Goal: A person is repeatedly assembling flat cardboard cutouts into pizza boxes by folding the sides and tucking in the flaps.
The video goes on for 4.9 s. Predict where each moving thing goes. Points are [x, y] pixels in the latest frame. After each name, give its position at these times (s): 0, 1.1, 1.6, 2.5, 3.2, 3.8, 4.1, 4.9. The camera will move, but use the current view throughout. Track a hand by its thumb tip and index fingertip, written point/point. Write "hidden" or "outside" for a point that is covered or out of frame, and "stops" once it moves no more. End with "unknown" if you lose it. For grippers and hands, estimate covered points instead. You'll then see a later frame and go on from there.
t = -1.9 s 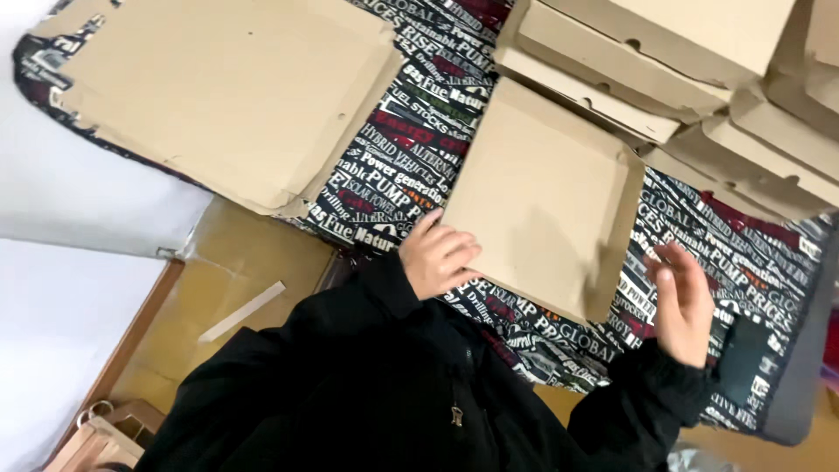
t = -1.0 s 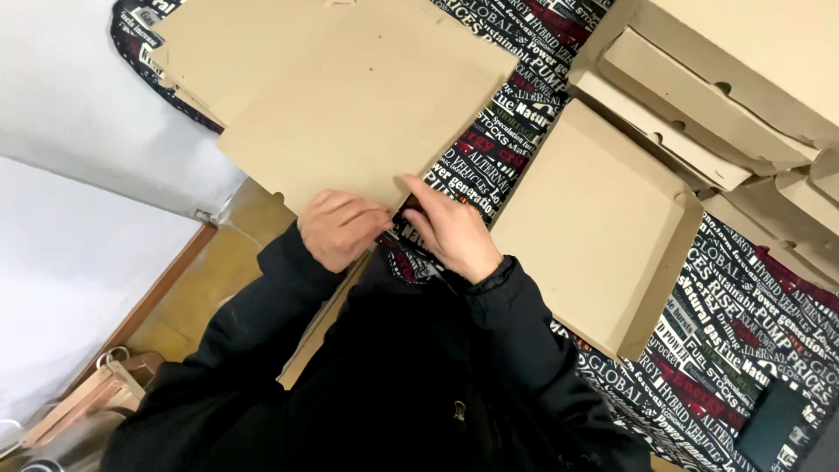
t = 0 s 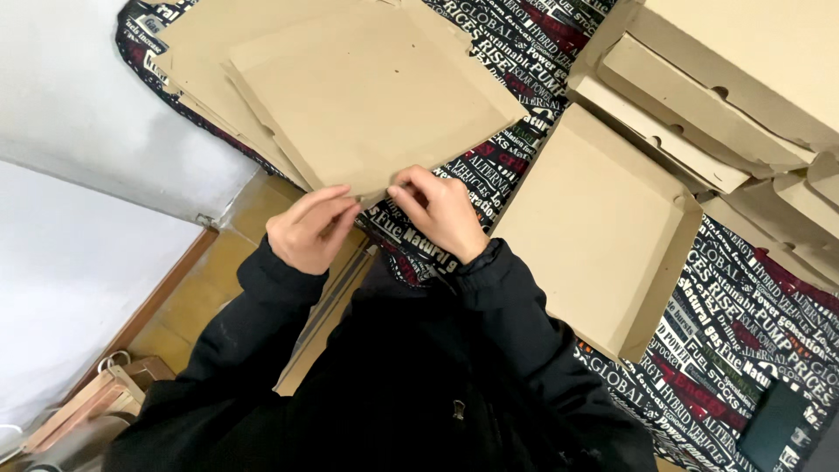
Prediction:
cardboard pizza box base tray: [596, 229] [596, 229] [596, 229] [596, 229] [596, 229] [596, 229] [584, 229] [588, 180]
cardboard pizza box lid: [374, 98] [404, 77] [511, 246] [474, 266] [578, 247] outside outside [594, 296]
left hand: [357, 205]/[357, 204] [327, 198]/[320, 196] [351, 272]/[359, 268] [347, 274]/[357, 276] [454, 205]/[477, 162] [514, 282]/[525, 233] [489, 280]/[486, 274] [470, 269]/[470, 259]
right hand: [391, 192]/[396, 189] [572, 221]/[581, 189] [769, 241]/[732, 200] [660, 268]/[639, 249] [804, 335]/[771, 302] outside outside [610, 447]/[590, 447]

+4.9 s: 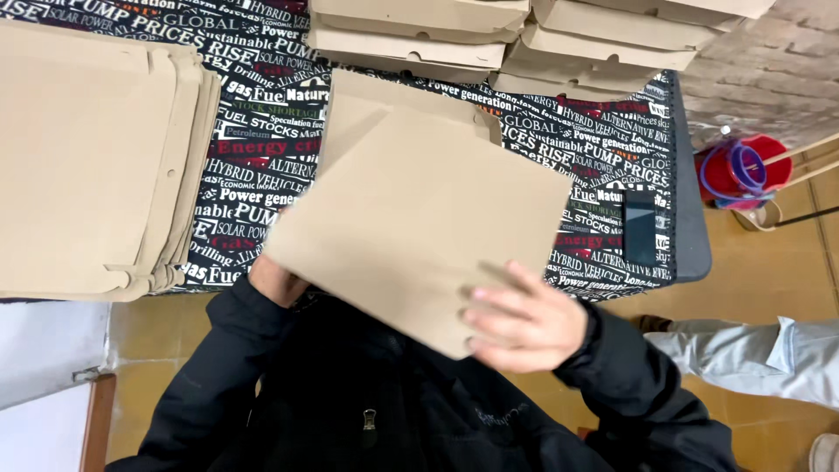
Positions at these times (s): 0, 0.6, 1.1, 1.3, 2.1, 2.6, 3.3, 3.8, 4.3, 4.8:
cardboard pizza box base tray: [380, 118] [359, 118] [354, 142] [344, 153] hidden hidden hidden hidden hidden hidden
cardboard pizza box lid: [419, 223] [418, 220] [463, 191] [459, 180] [426, 176] [421, 190] [407, 174] [401, 178] [397, 186] [393, 184]
left hand: [327, 261]/[320, 253] [324, 266]/[317, 248] [332, 278]/[324, 265] [339, 285]/[322, 264] [304, 259]/[288, 284] [310, 254]/[297, 237] [305, 230]/[291, 216] [337, 78]/[323, 71] [305, 64]/[318, 60] [317, 73]/[313, 81]
right hand: [482, 344]/[465, 358] [512, 300]/[508, 285] [529, 269]/[530, 249] [534, 251]/[533, 230] [511, 246]/[516, 229] [500, 252]/[506, 233] [483, 236]/[500, 220] [480, 232]/[494, 217] [488, 234]/[494, 217] [486, 230]/[490, 210]

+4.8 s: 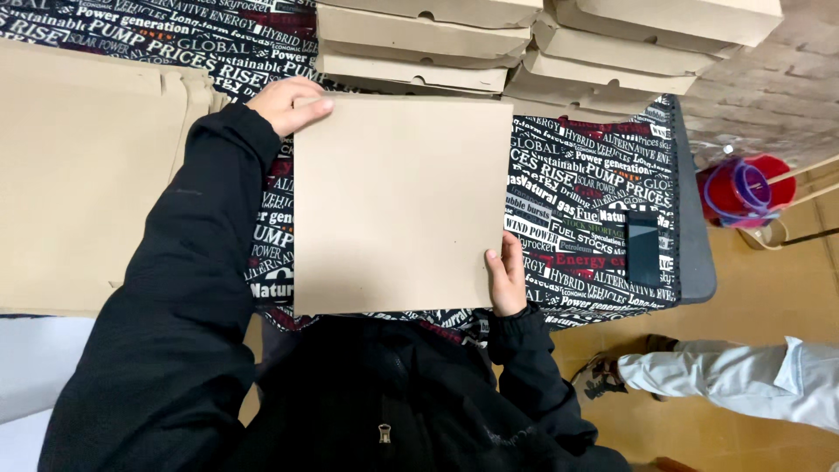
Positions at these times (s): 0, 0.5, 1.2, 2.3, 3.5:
cardboard pizza box lid: [400, 206] [390, 209] [395, 249] [392, 266] [427, 198]
left hand: [328, 100]/[324, 106] [317, 87]/[315, 114] [337, 136]/[344, 123] [298, 133]/[309, 153] [314, 257]/[301, 188]
right hand: [491, 251]/[495, 232] [487, 255]/[490, 241] [495, 175]/[508, 148] [487, 171]/[479, 177] [556, 121]/[545, 129]

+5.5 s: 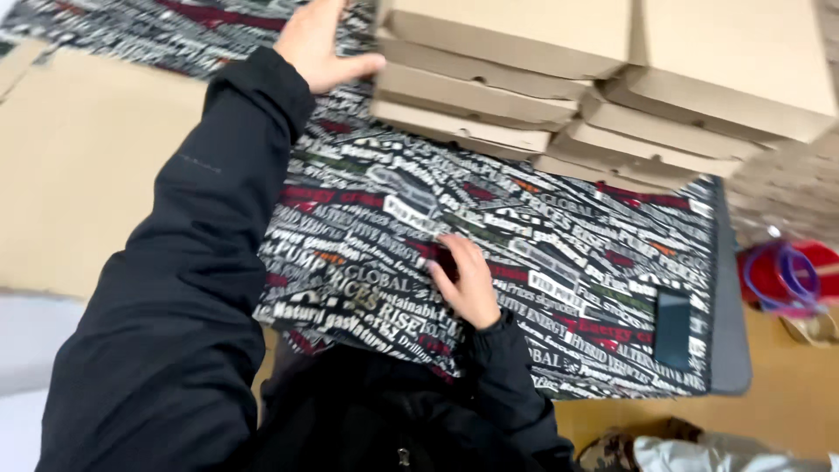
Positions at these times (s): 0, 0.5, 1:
flat cardboard cutout: [92, 170] [92, 170] [85, 191]
left hand: [365, 72]/outside [201, 247]/[173, 208] [187, 252]/[187, 233]
right hand: [434, 261]/[439, 238] [435, 284]/[438, 262] [438, 282]/[443, 262]

